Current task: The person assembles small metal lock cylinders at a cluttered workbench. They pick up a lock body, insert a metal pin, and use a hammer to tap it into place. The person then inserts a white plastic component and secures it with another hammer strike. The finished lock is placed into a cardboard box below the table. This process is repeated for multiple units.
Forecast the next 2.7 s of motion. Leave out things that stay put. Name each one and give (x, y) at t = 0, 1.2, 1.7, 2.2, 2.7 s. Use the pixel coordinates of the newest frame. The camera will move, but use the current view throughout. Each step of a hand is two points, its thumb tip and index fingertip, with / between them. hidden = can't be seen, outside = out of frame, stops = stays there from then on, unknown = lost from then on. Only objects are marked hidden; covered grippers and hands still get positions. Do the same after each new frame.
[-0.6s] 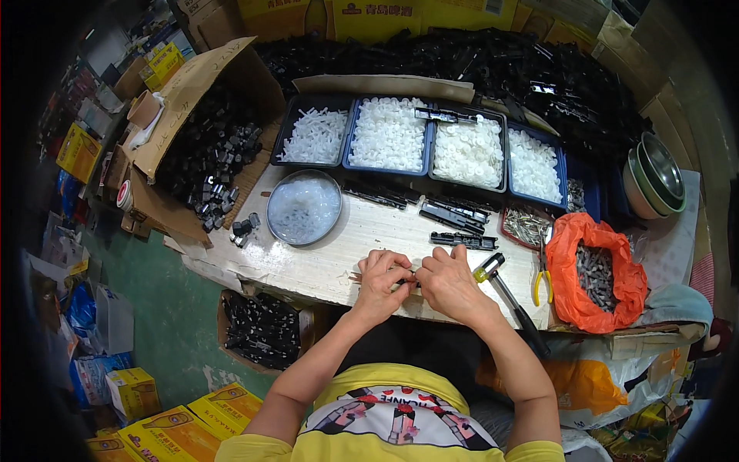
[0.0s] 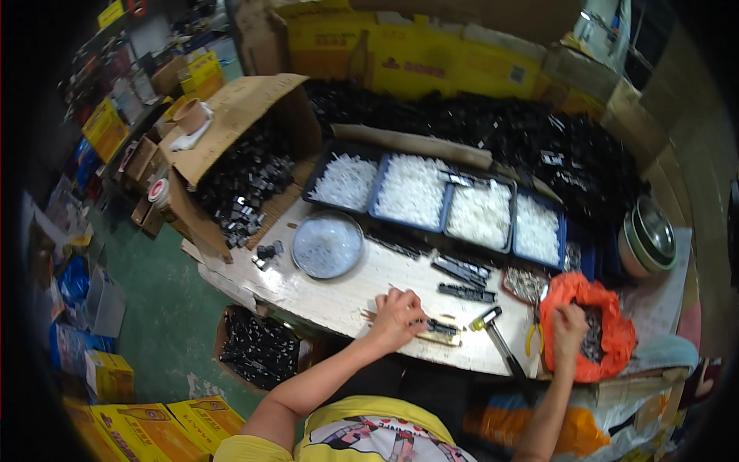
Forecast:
small white plastic insert: hidden (337, 163) (313, 251) (318, 245) (399, 312)
small grey lock component: hidden hidden hidden (568, 320) (435, 320)
left hand: (423, 329)/(422, 323) (338, 167)/(336, 168) (308, 252)/(309, 246) (312, 252)/(313, 245) (399, 303)/(401, 299)
right hand: (555, 314)/(558, 311) (575, 326)/(580, 321) (578, 325)/(584, 316) (562, 325)/(565, 317) (440, 327)/(446, 316)

